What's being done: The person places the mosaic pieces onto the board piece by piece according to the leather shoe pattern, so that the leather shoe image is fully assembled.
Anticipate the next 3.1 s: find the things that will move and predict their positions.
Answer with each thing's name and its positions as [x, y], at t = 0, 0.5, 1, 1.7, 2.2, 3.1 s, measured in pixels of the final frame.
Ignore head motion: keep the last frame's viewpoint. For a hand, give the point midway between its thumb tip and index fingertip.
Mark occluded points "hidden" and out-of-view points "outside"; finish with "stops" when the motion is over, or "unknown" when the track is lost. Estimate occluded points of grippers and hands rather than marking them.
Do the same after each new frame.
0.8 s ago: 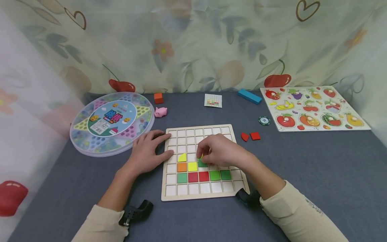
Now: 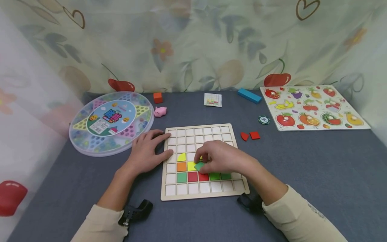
right hand: [198, 166] [201, 165] [202, 164] [237, 147] [249, 138] unknown

